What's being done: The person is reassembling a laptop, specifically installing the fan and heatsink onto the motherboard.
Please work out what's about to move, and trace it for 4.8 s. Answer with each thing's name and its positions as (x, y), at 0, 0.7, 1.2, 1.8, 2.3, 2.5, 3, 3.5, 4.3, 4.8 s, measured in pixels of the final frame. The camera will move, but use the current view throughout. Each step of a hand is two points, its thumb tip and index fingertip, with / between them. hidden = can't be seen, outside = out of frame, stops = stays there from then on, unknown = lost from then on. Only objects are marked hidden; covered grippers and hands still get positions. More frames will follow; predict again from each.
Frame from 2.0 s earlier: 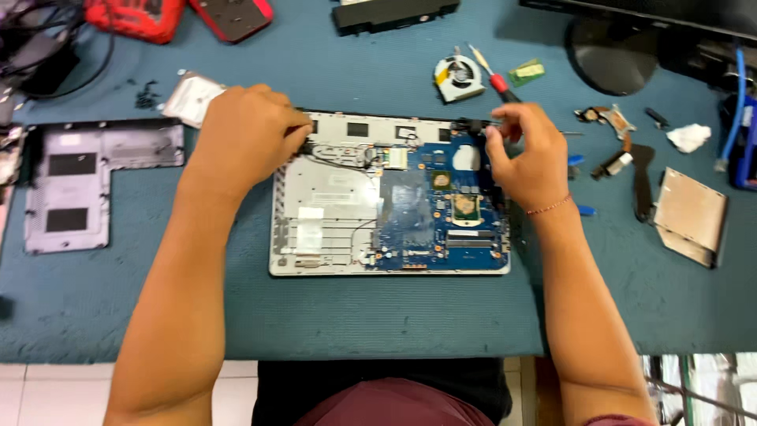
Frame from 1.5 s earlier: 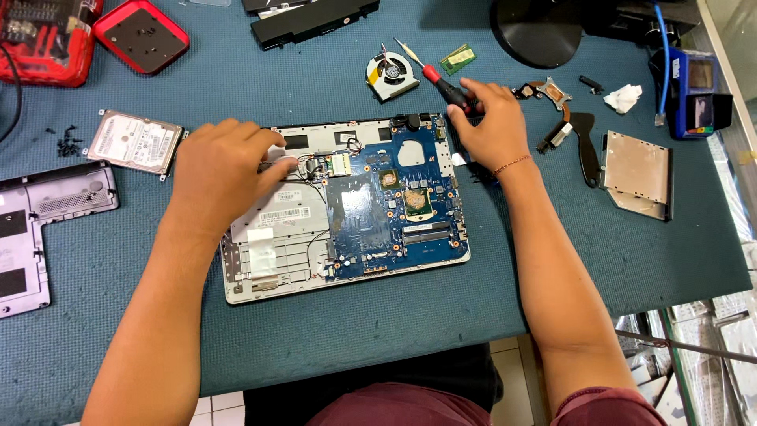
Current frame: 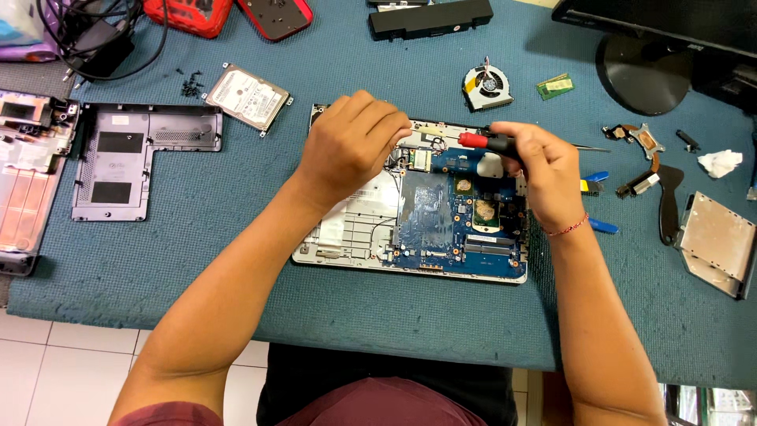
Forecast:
red and black screwdriver: (478, 141) (618, 90) (615, 98) (592, 107) (558, 126) (544, 134) (543, 133) (535, 136) stops
laptop cooling fan: (486, 86) (494, 87) (514, 81) (524, 145) (510, 151) (507, 152) (500, 164) stops
left hand: (408, 123)/(404, 119) (487, 111)/(493, 71) (521, 104)/(513, 63) (503, 182)/(555, 102) (493, 182)/(533, 113) (492, 185)/(525, 116) (464, 156)/(491, 140) (462, 157)/(484, 140) (466, 149)/(472, 147) (470, 157)/(465, 155)
right hand: (521, 133)/(495, 131) (609, 110)/(595, 96) (611, 113)/(591, 134) (546, 146)/(573, 145) (509, 193)/(528, 134) (505, 193)/(531, 147) (508, 200)/(521, 146) (506, 202)/(519, 154) (515, 202)/(537, 169) (512, 177)/(532, 165)

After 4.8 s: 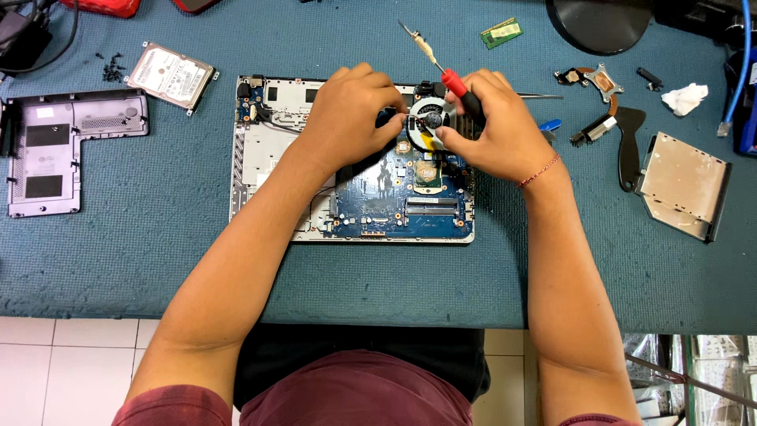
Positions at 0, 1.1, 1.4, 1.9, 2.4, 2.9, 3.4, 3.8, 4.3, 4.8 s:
red and black screwdriver: (455, 84) (452, 88) (451, 89) (474, 77) (467, 82) (466, 81) (463, 81) (448, 89) stops
left hand: (402, 115)/(398, 113) (402, 114)/(395, 110) (403, 114)/(393, 113) (402, 114)/(395, 110) (414, 131)/(418, 117) (423, 147)/(422, 118) (422, 146)/(422, 116) (385, 58)/(378, 25) (389, 64)/(386, 53) (388, 58)/(382, 54)
right hand: (442, 130)/(459, 116) (444, 133)/(463, 119) (442, 134)/(461, 119) (466, 126)/(481, 110) (454, 133)/(471, 111) (451, 128)/(472, 110) (452, 126)/(471, 112) (454, 101)/(463, 110) stops

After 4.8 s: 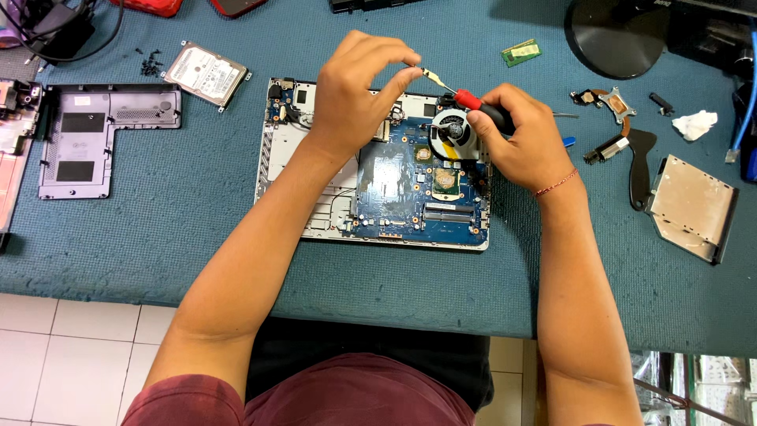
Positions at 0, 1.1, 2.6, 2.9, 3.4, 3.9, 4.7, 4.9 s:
red and black screwdriver: (470, 101) (482, 101) (485, 108) (488, 107) (484, 107) (479, 105) (474, 85) (448, 48)
left hand: (420, 68)/(415, 63) (411, 67)/(405, 64) (419, 87)/(415, 76) (418, 77)/(413, 74) (419, 77)/(412, 76) (410, 80)/(411, 71) (378, 84)/(372, 35) (349, 108)/(353, 95)
right hand: (473, 113)/(484, 117) (481, 113)/(491, 109) (485, 110)/(497, 109) (491, 109)/(501, 107) (485, 110)/(496, 113) (491, 114)/(499, 107) (494, 93)/(507, 73) (471, 50)/(484, 25)

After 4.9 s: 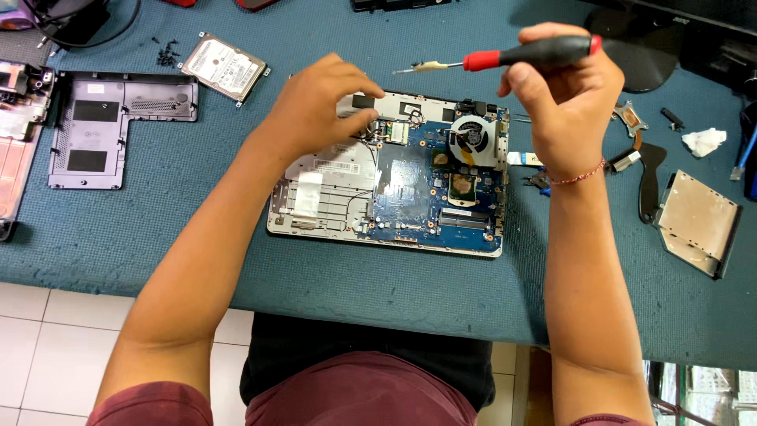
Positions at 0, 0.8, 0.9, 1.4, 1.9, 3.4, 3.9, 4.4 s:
red and black screwdriver: (486, 60) (401, 61) (398, 63) (388, 69) (383, 64) (377, 57) (388, 66) (391, 43)
left hand: (375, 112)/(380, 99) (366, 132)/(359, 122) (365, 131)/(361, 122) (364, 131)/(362, 123) (332, 31)/(348, 23) (396, 6)/outside (409, 34)/(388, 25) (403, 36)/outside
right hand: (511, 64)/(524, 40) (415, 41)/(424, 29) (410, 45)/(419, 33) (397, 53)/(406, 40) (362, 81)/(390, 54) (367, 82)/(371, 62) (370, 83)/(387, 48) (378, 82)/(399, 67)

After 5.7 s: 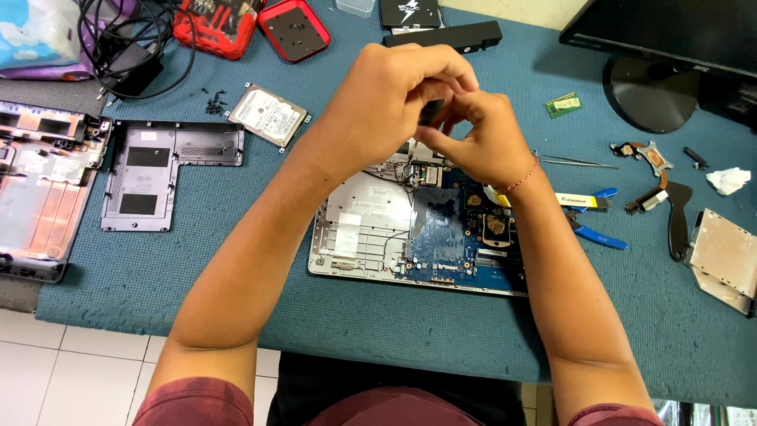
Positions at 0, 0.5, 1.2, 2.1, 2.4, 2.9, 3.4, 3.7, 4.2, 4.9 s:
red and black screwdriver: (429, 114) (487, 95) (510, 74) (587, 62) (588, 67) (598, 66) (597, 65) (594, 65) (591, 79) (601, 85)
left hand: (421, 89)/(468, 91) (428, 93)/(443, 84) (453, 85)/(452, 88) (435, 36)/(444, 45) (445, 44)/(455, 52) (450, 44)/(455, 53) (452, 45)/(455, 46) (460, 55)/(454, 50) (443, 33)/(455, 35) (449, 43)/(461, 39)
right hand: (420, 134)/(430, 130) (484, 89)/(495, 70) (517, 63)/(531, 49) (617, 57)/(633, 48) (610, 66)/(634, 54) (623, 66)/(645, 54) (619, 59)/(651, 54) (612, 56)/(657, 53) (587, 75)/(658, 57) (603, 83)/(671, 66)

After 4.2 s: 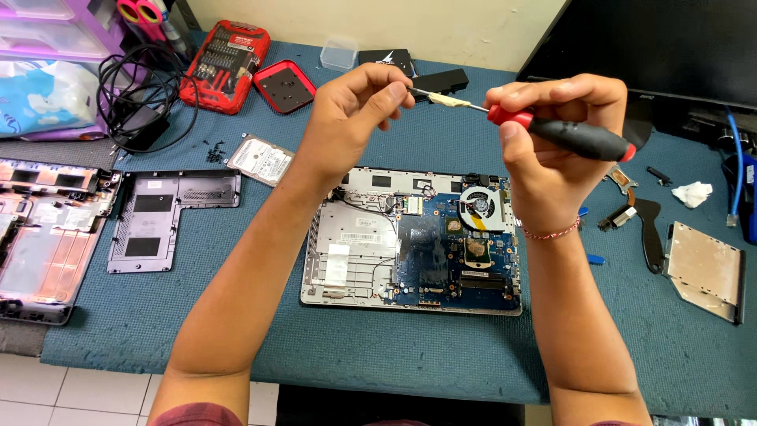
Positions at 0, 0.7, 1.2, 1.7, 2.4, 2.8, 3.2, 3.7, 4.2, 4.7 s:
red and black screwdriver: (513, 118) (518, 122) (524, 124) (529, 126) (527, 119) (532, 99) (569, 144) (578, 233) (545, 243) (448, 266)
left hand: (398, 88)/(409, 89) (404, 96)/(415, 92) (405, 96)/(415, 94) (409, 104)/(417, 99) (411, 108)/(417, 108) (416, 109)/(422, 78) (441, 160)/(455, 115) (489, 273)/(500, 246) (441, 267)/(471, 215) (418, 270)/(438, 210)
right hand: (510, 115)/(558, 99) (519, 121)/(567, 106) (525, 122)/(575, 107) (530, 122)/(584, 105) (530, 110)/(580, 87) (552, 86)/(575, 78) (568, 147)/(586, 134) (586, 223)/(588, 215) (555, 238)/(560, 227) (453, 266)/(460, 249)

